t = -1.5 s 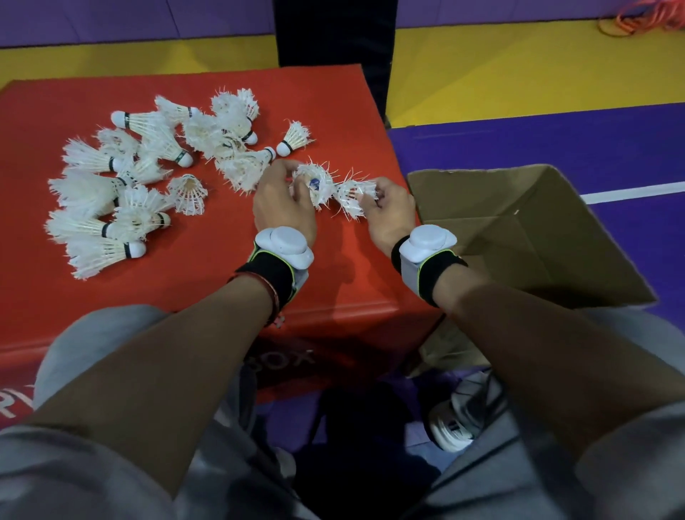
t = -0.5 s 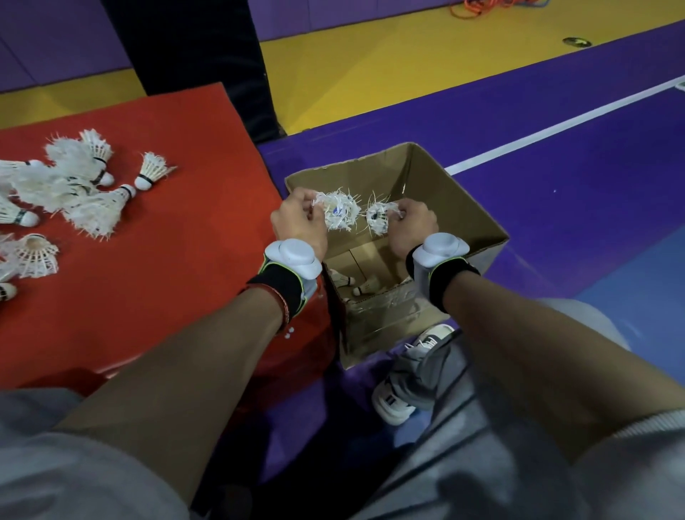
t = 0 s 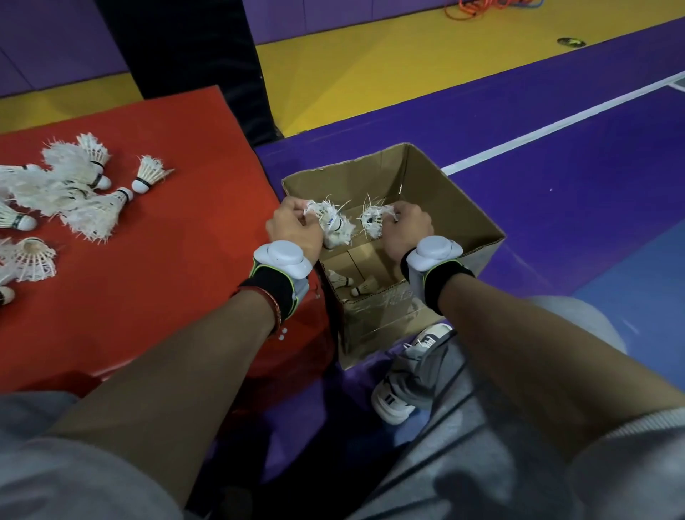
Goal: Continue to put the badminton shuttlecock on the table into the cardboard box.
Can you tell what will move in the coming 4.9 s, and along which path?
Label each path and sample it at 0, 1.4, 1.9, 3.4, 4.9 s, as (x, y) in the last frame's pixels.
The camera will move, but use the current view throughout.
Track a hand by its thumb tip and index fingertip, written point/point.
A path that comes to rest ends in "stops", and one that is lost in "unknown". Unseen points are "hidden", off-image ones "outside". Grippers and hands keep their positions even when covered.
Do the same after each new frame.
small worn white shuttlecock: (149, 175) (149, 175) (149, 175) (151, 189) (117, 230)
white feather shuttlecock: (98, 213) (98, 213) (98, 213) (104, 213) (95, 264)
left hand: (308, 213)/(311, 206) (205, 215)/(217, 200) (85, 250)/(87, 229) (75, 228)/(72, 220) outside
right hand: (393, 216)/(392, 209) (299, 212)/(286, 206) (202, 218)/(188, 212) (162, 195)/(155, 177) (129, 225)/(109, 212)

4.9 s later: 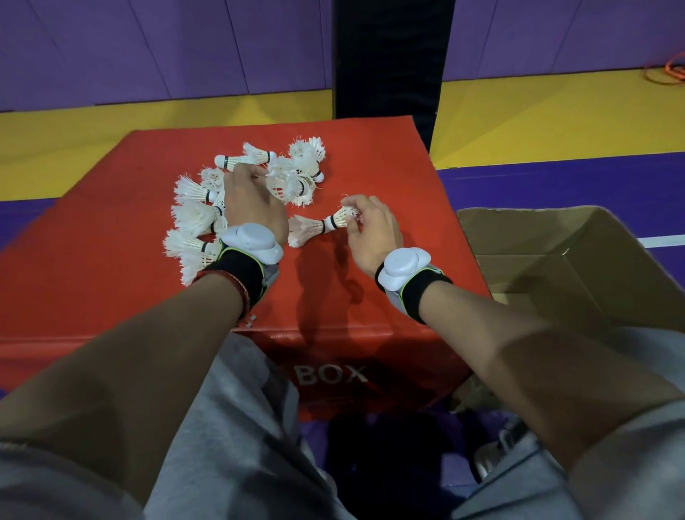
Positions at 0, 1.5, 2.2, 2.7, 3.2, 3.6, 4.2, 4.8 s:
small worn white shuttlecock: (342, 218) (599, 271) hidden hidden hidden hidden hidden hidden
white feather shuttlecock: (306, 228) (306, 228) (306, 228) (306, 228) (298, 237) (300, 242) (291, 258) (344, 254)
white feather shuttlecock: (196, 267) (196, 267) (196, 267) (196, 267) (204, 265) (211, 264) (222, 280) (281, 269)
left hand: (259, 193)/(261, 176) (502, 242)/(509, 235) (396, 231)/(409, 219) (280, 234)/(286, 214) (224, 269)/(204, 235) (211, 281)/(191, 252) (202, 286)/(205, 265) (262, 267)/(264, 256)
right hand: (356, 217)/(345, 202) (597, 268)/(603, 257) (507, 247)/(500, 238) (367, 244)/(360, 230) (289, 253)/(297, 226) (305, 253)/(300, 234) (309, 256)/(295, 246) (362, 254)/(347, 246)

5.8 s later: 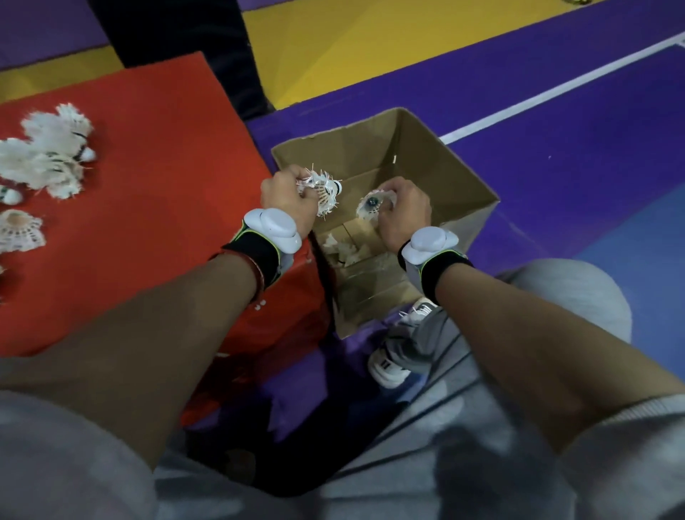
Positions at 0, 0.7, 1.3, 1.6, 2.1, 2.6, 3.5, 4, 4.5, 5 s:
ragged white shuttlecock: outside outside outside outside outside outside (34, 229) (214, 168) (308, 180) hidden
tattered white shuttlecock: (19, 231) (19, 231) (19, 231) (19, 231) (19, 231) (15, 235) (111, 203) (282, 160) (343, 187) hidden
left hand: (304, 186)/(307, 173) (238, 201)/(243, 175) (23, 267)/(23, 233) outside outside outside (5, 238)/(5, 231) (188, 171)/(193, 162) (296, 177)/(295, 165) (209, 184)/(211, 169)
right hand: (394, 202)/(383, 191) (333, 204)/(322, 188) (155, 223)/(135, 214) (75, 246)/(51, 234) (18, 235)/(13, 204) (7, 229)/(17, 222) (116, 191)/(111, 189) (291, 152)/(290, 151) (367, 168)/(364, 158) (292, 168)/(286, 160)

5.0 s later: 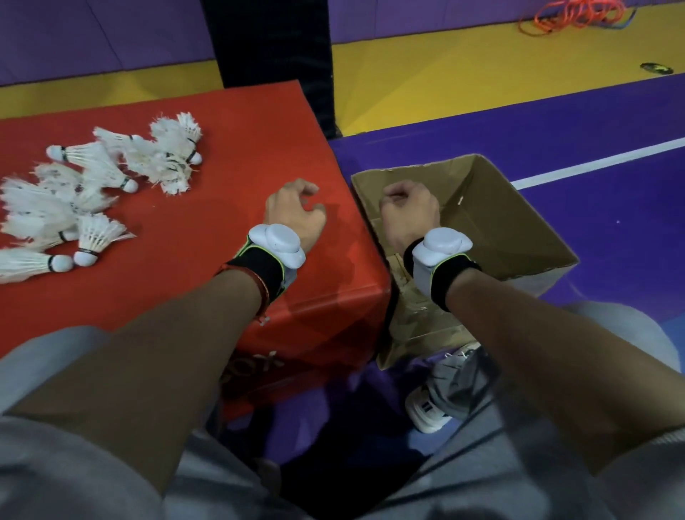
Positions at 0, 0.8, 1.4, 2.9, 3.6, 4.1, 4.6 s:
pair of white shuttlecocks: (39, 250) (39, 250) (39, 250) (58, 246) (60, 248) (131, 224) (263, 187)
pair of white shuttlecocks: (73, 226) (73, 226) (73, 226) (101, 234) (121, 227) (203, 209) (328, 190)
left hand: (316, 204)/(319, 191) (32, 238)/(24, 222) (35, 252)/(4, 233) (33, 228)/(41, 237) (24, 231)/(28, 240) (104, 200)/(104, 210) (249, 166)/(248, 176)
right hand: (390, 202)/(385, 193) (165, 239)/(160, 221) (84, 252)/(81, 191) (91, 232)/(92, 228) (118, 227)/(117, 215) (221, 209)/(202, 195) (351, 193)/(337, 177)

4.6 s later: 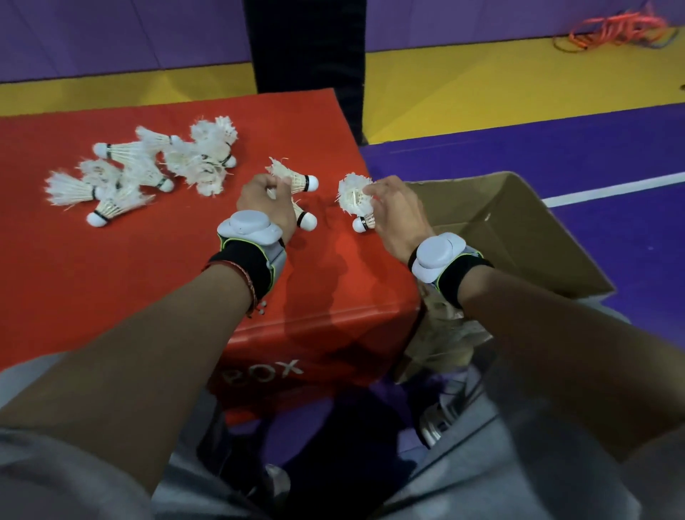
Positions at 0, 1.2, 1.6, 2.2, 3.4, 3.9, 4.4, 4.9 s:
white feather shuttlecock: (116, 206) (116, 206) (116, 206) (116, 206) (123, 195) (129, 197) (128, 208) (147, 209)
left hand: (284, 175)/(281, 185) (407, 195)/(413, 199) (340, 189)/(351, 191) (192, 202)/(200, 193) (132, 194)/(99, 185) (131, 190)/(102, 190) (126, 200)/(109, 191) (152, 202)/(150, 190)
right hand: (382, 206)/(368, 189) (475, 244)/(464, 242) (422, 225)/(408, 221) (278, 209)/(265, 199) (211, 181)/(211, 167) (219, 175)/(215, 165) (232, 176)/(226, 167) (232, 176)/(227, 166)

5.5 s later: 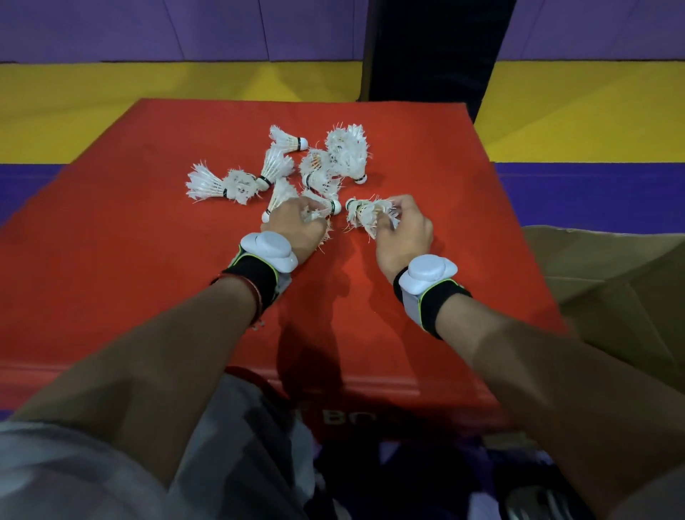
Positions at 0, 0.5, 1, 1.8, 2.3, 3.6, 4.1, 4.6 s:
white shuttlecock bunch: (320, 209) (359, 207) (462, 211) (672, 298) hidden hidden hidden hidden
frayed white shuttlecock bunch: (371, 214) (423, 228) (530, 247) outside hidden hidden hidden hidden
white feather shuttlecock: (279, 199) (293, 208) (297, 213) (297, 213) (297, 213) (297, 213) (293, 202) (296, 199)
left hand: (324, 219)/(328, 209) (349, 207)/(349, 191) (458, 213)/(463, 208) (665, 301)/(683, 297) (615, 288)/(636, 285) (302, 218)/(299, 188) (297, 206)/(283, 195) (307, 198)/(286, 183)
right hand: (388, 215)/(388, 207) (448, 227)/(444, 216) (559, 245)/(558, 234) outside outside/(684, 321) (389, 211)/(374, 199) (345, 192)/(350, 168) (336, 183)/(352, 173)

